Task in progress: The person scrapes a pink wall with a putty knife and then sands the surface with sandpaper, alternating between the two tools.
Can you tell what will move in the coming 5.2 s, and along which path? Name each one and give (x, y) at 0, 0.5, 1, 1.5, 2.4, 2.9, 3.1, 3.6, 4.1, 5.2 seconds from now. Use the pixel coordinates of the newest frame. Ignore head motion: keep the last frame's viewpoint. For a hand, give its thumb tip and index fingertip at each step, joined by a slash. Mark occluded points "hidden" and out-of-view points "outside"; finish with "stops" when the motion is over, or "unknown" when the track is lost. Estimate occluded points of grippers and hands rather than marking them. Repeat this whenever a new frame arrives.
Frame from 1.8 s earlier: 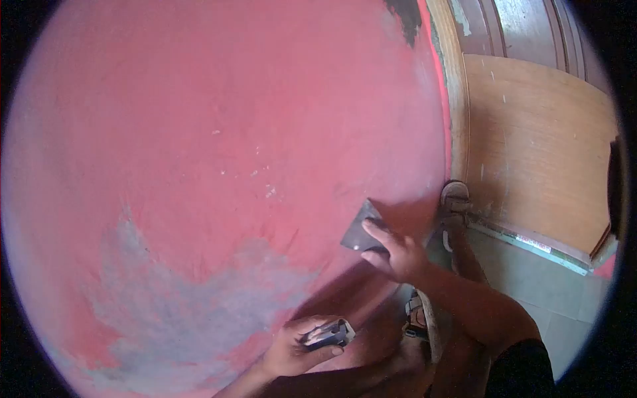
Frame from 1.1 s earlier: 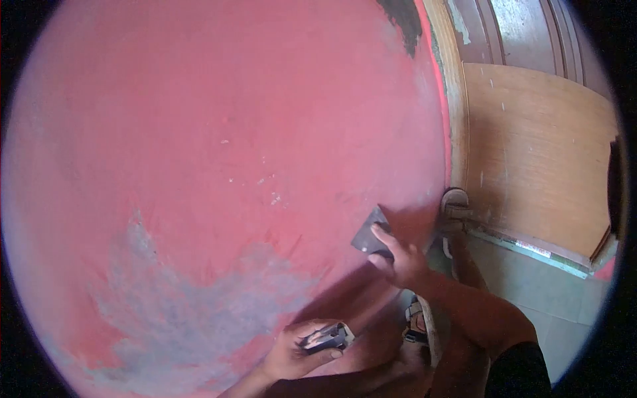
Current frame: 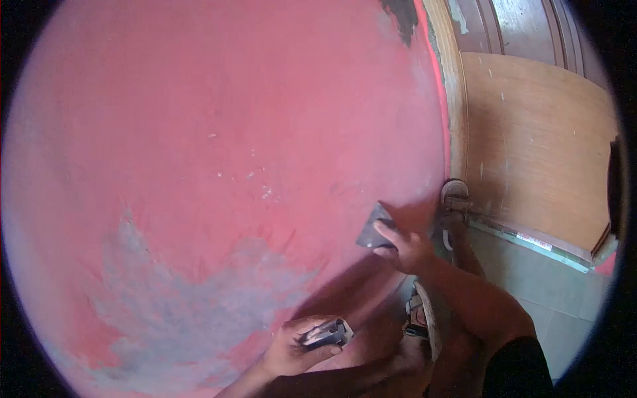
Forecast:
putty knife with wooden handle: (375, 234) (373, 239) (370, 236) (358, 234) (385, 202) (378, 215) (377, 226) (345, 244) (341, 258) (364, 271)
folded sandpaper: (328, 334) (329, 333) (326, 333) (326, 331) (332, 332) (332, 331) (335, 331) (303, 332) (320, 342) (308, 327)
left hand: (337, 352)/(339, 324) (338, 350)/(340, 324) (338, 349)/(340, 322) (338, 349)/(340, 321) (342, 352)/(346, 324) (343, 348)/(347, 320) (344, 348)/(347, 321) (296, 344)/(328, 327) (317, 357)/(336, 338) (315, 344)/(318, 328)
right hand: (378, 250)/(378, 224) (373, 254)/(373, 227) (371, 256)/(371, 222) (365, 254)/(364, 221) (379, 221)/(387, 194) (369, 231)/(387, 204) (360, 242)/(381, 209) (346, 256)/(366, 205) (319, 281)/(348, 210) (363, 253)/(357, 217)

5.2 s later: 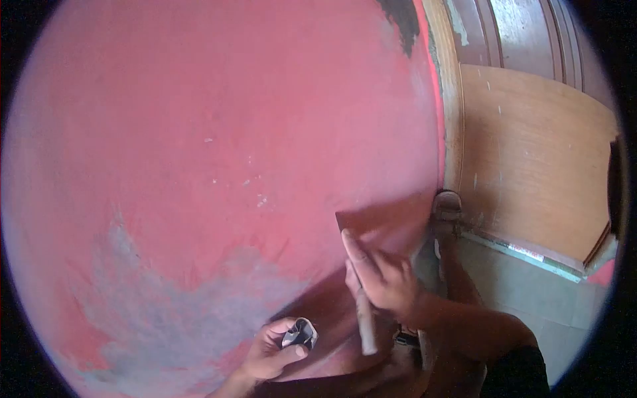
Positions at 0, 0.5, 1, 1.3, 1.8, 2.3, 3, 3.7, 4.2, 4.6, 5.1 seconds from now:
putty knife with wooden handle: (357, 281) (380, 249) (390, 243) (397, 235) (374, 269) (362, 288) (353, 300) (362, 291) (380, 269) (397, 256) (389, 266)
folded sandpaper: (300, 335) (316, 344) (319, 346) (337, 353) (317, 350) (319, 350) (320, 348) stops
left hand: (307, 353)/(310, 337) (318, 360)/(325, 340) (327, 361)/(332, 339) (340, 361)/(347, 332) (323, 366)/(329, 345) (328, 366)/(333, 343) (329, 364)/(335, 344) (330, 363)/(336, 341) (332, 360)/(337, 338) (332, 359)/(335, 335) (328, 360)/(332, 338)
right hand: (356, 262)/(353, 227) (373, 234)/(368, 197) (377, 244)/(376, 216) (386, 240)/(386, 204) (358, 245)/(357, 210) (350, 263)/(340, 243) (346, 267)/(329, 253) (353, 265)/(337, 249) (377, 244)/(361, 225) (390, 233)/(382, 206) (377, 243)/(373, 216)

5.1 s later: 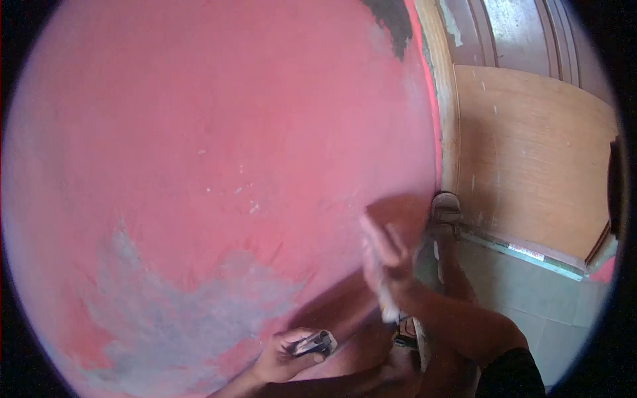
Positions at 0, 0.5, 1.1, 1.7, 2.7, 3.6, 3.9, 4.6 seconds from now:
putty knife with wooden handle: (378, 271) (350, 307) (364, 278) (351, 301) (386, 263) (340, 316) (373, 272) (390, 251)
right hand: (367, 248)/(362, 223) (342, 274)/(323, 258) (352, 239)/(328, 223) (340, 271)/(319, 257) (374, 235)/(368, 209) (328, 282)/(316, 275) (356, 247)/(359, 241) (375, 224)/(381, 218)

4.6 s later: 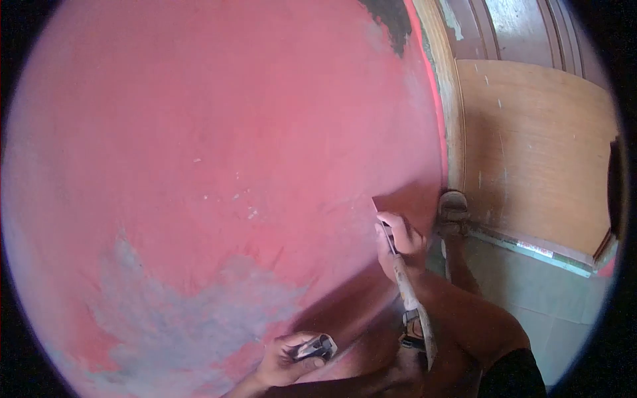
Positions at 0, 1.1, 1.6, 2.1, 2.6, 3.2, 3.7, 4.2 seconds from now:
putty knife with wooden handle: (393, 252) (345, 300) (381, 249) (365, 266) (339, 315) (348, 292) (380, 253) (356, 294)
folded sandpaper: (316, 348) (313, 348) (311, 348) (310, 344) (311, 342) (311, 345) (313, 345) (306, 337)
left hand: (322, 361)/(325, 344) (318, 363)/(323, 341) (318, 364)/(321, 341) (318, 361)/(322, 339) (318, 358)/(322, 337) (319, 360)/(323, 338) (320, 362)/(324, 339) (315, 352)/(318, 329)
right hand: (377, 225)/(384, 218) (338, 277)/(322, 264) (376, 236)/(370, 209) (358, 273)/(352, 237) (333, 292)/(314, 272) (341, 272)/(323, 251) (371, 237)/(362, 212) (351, 276)/(335, 248)

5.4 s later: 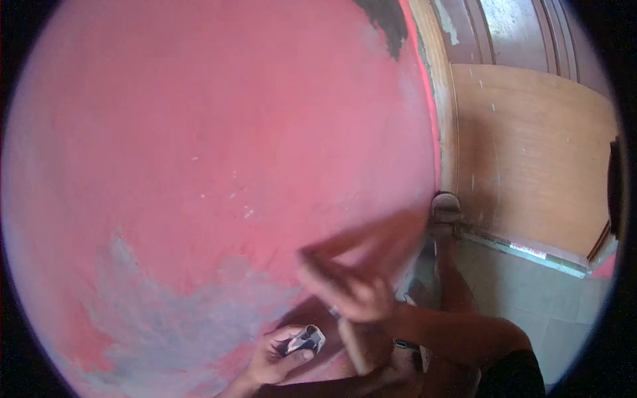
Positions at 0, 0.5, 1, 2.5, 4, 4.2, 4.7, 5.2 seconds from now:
putty knife with wooden handle: (336, 313) (331, 311) (369, 252) (350, 308) (363, 297) (371, 285) (390, 252) (375, 277)
folded sandpaper: (304, 341) (306, 344) (313, 348) (313, 340) (309, 333) (315, 340) (314, 336) (312, 330)
left hand: (311, 356)/(314, 334) (312, 358)/(316, 337) (316, 360)/(318, 339) (318, 354)/(322, 333) (316, 348)/(317, 327) (319, 354)/(321, 333) (315, 349)/(318, 327) (311, 342)/(316, 320)
right hand: (334, 272)/(315, 256) (322, 287)/(298, 268) (358, 230)/(344, 205) (343, 284)/(320, 267) (352, 268)/(338, 251) (361, 256)/(344, 249) (375, 244)/(367, 222) (363, 249)/(350, 230)

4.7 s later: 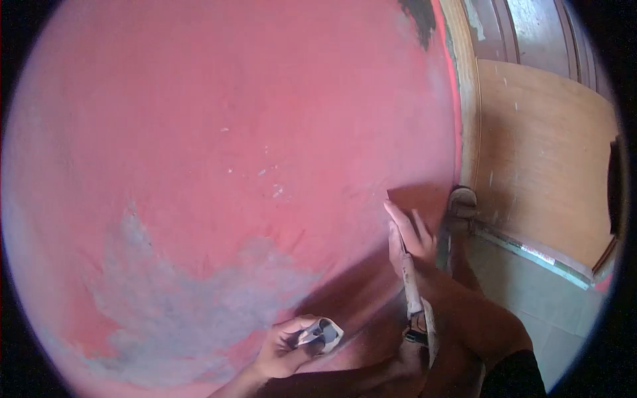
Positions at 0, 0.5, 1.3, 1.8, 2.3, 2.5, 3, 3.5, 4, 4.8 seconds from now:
putty knife with wooden handle: (404, 251) (387, 277) (396, 270) (367, 302) (372, 298) (402, 257) (366, 289) (370, 298) (378, 275) (374, 281)
folded sandpaper: (320, 335) (318, 329) (322, 329) (324, 325) (328, 329) (324, 326) (326, 324) (336, 327) (341, 330) (337, 323)
left hand: (320, 349)/(325, 327) (316, 341)/(323, 319) (319, 342)/(328, 320) (323, 337)/(331, 316) (323, 342)/(333, 321) (322, 338)/(330, 316) (323, 336)/(331, 315) (333, 339)/(342, 317) (333, 338)/(344, 319) (332, 333)/(343, 313)
right hand: (389, 241)/(382, 217) (376, 246)/(364, 226) (384, 247)/(380, 219) (363, 272)/(339, 263) (368, 266)/(351, 254) (389, 236)/(389, 207) (359, 256)/(339, 237) (362, 270)/(341, 259) (368, 253)/(351, 232) (368, 250)/(347, 238)

